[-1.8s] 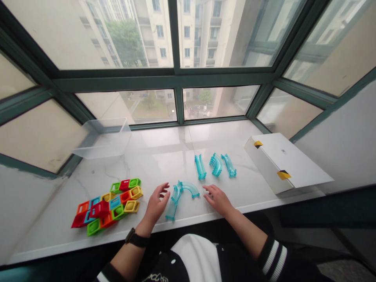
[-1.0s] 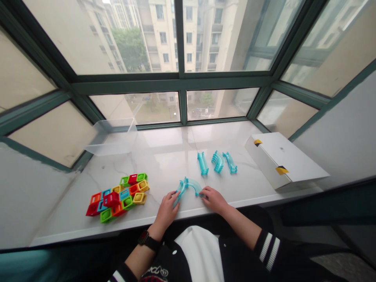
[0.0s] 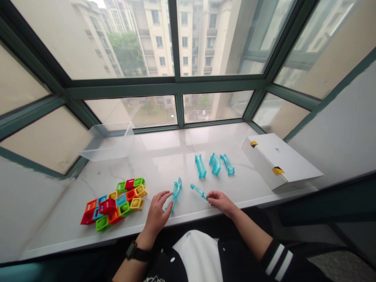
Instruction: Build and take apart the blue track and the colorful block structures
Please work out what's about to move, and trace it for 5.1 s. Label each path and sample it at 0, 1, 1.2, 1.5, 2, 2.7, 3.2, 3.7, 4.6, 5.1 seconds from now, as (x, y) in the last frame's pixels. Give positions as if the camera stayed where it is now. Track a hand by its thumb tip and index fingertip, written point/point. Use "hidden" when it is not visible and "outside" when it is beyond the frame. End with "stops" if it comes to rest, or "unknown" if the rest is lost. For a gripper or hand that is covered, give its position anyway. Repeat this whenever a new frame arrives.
curved blue track piece: (199, 190) (202, 188) (201, 190) (201, 190) (201, 189) (203, 184) (215, 163) stops
left hand: (171, 201)/(173, 194) (178, 209)/(187, 206) (177, 208)/(185, 205) (184, 204)/(185, 205) (180, 207)/(184, 203) (199, 201)/(202, 196) (217, 181)/(220, 171) (218, 176)/(217, 166) stops
right hand: (207, 200)/(207, 198) (212, 198)/(212, 196) (211, 199)/(211, 197) (211, 199)/(211, 197) (211, 199)/(211, 197) (211, 196)/(210, 194) (223, 171)/(220, 171) (222, 168)/(218, 167) stops

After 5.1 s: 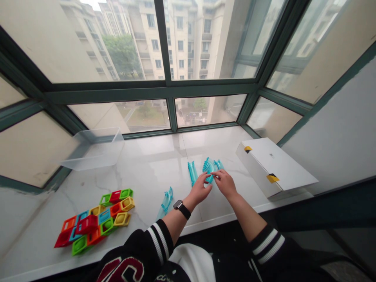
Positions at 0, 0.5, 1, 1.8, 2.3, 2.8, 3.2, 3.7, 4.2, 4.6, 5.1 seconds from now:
curved blue track piece: (169, 195) (169, 195) (170, 197) (172, 200) (183, 194) (181, 196) (180, 197) (187, 193) (209, 174) (211, 166) (210, 167)
straight blue track piece: (163, 210) (163, 210) (163, 210) (161, 220) (167, 210) (167, 208) (172, 206) stops
left hand: (211, 186)/(211, 176) (211, 186)/(211, 176) (174, 189)/(176, 183) (165, 223)/(167, 208) (167, 218)/(169, 205) (174, 209)/(176, 204) (179, 209)/(180, 208) (188, 204)/(187, 203) (206, 190)/(207, 182) (212, 179)/(212, 169) (210, 179)/(209, 168)
right hand: (215, 176)/(210, 174) (215, 176)/(210, 174) (219, 188)/(215, 181) (173, 215)/(170, 209) (186, 209)/(186, 203) (189, 213)/(185, 204) (187, 215)/(182, 207) (197, 208)/(192, 206) (214, 188)/(212, 187) (218, 174)/(215, 173) (215, 173)/(213, 173)

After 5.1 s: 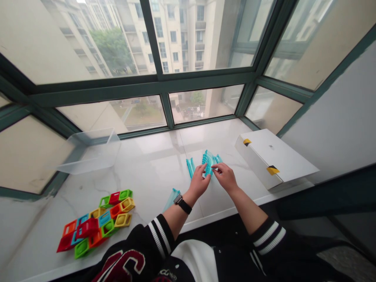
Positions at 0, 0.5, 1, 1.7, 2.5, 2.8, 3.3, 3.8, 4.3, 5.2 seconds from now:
straight blue track piece: (172, 199) (172, 199) (172, 199) (172, 199) (172, 199) (177, 214) (176, 213) (178, 192) (185, 174) (188, 170)
left hand: (209, 175)/(208, 164) (210, 175)/(208, 164) (209, 175)/(208, 164) (182, 180)/(180, 171) (177, 218)/(179, 213) (181, 222)/(182, 213) (182, 223)/(184, 214) (181, 212)/(183, 201) (188, 195)/(188, 183) (195, 188)/(194, 177)
right hand: (214, 169)/(211, 168) (214, 169)/(211, 168) (214, 170)/(211, 168) (223, 179)/(219, 174) (193, 211)/(187, 207) (195, 216)/(190, 214) (195, 217)/(189, 218) (194, 201)/(189, 201) (197, 183)/(192, 181) (200, 174)/(195, 172)

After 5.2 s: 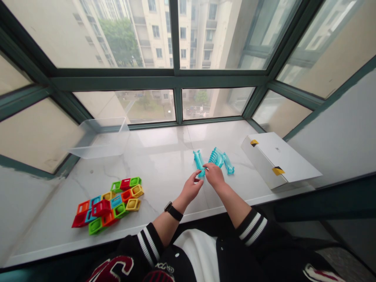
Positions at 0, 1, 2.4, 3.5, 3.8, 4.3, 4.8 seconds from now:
left hand: (203, 181)/(201, 171) (204, 181)/(202, 172) (204, 181)/(201, 171) (190, 181)/(188, 173) (146, 186)/(146, 181) (111, 205)/(86, 203) (116, 204)/(95, 203)
right hand: (207, 169)/(202, 167) (207, 169)/(203, 167) (207, 170)/(203, 167) (210, 178)/(204, 174) (214, 192)/(210, 191) stops

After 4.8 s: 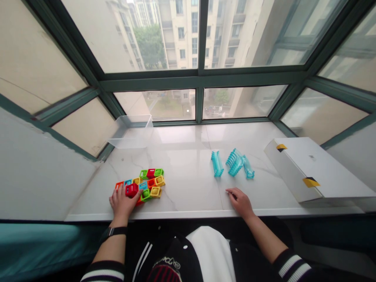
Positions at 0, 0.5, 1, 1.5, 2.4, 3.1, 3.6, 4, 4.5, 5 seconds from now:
colorful block structure: (140, 186) (169, 187) (186, 191) stops
yellow cube block: (155, 192) (184, 195) (202, 200) (204, 203) (209, 191) (201, 194) (202, 197) (206, 199) (236, 187) (226, 186)
red cube block: (132, 190) (162, 188) (180, 192) stops
left hand: (140, 189)/(124, 185) (169, 191)/(156, 180) (186, 195)/(172, 183) (187, 196)/(175, 184) (188, 195)/(186, 183) (202, 197)/(200, 188) (202, 196)/(202, 193) (205, 198)/(206, 195) (185, 194)/(185, 185) (175, 191)/(176, 186)
right hand: (230, 193)/(226, 192) (230, 193)/(226, 192) (216, 200)/(212, 193) (206, 209)/(206, 199) (215, 192)/(209, 187) (206, 201)/(202, 191) (202, 208)/(202, 187) (206, 205)/(204, 188) (233, 191)/(237, 180) (222, 190)/(226, 181)

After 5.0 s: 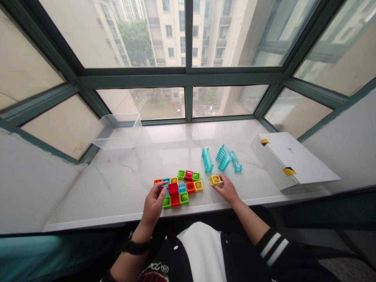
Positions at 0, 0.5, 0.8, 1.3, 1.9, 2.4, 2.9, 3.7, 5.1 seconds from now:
red cube block: (173, 189) (173, 189) (173, 189) (173, 189) (173, 189) (173, 188) (173, 188) (174, 185) (219, 178)
left hand: (165, 188)/(167, 184) (168, 188)/(168, 184) (168, 188)/(168, 183) (164, 188)/(163, 181) (172, 192)/(168, 182) (172, 194)/(168, 183) (171, 194)/(170, 185) (173, 191)/(169, 182) (181, 187)/(180, 180)
right hand: (213, 185)/(216, 176) (209, 183)/(213, 176) (209, 183)/(212, 176) (209, 183)/(213, 175) (209, 183)/(214, 172) (209, 184)/(213, 175) (209, 185)/(215, 173) (207, 185)/(208, 172) (216, 185)/(219, 171)

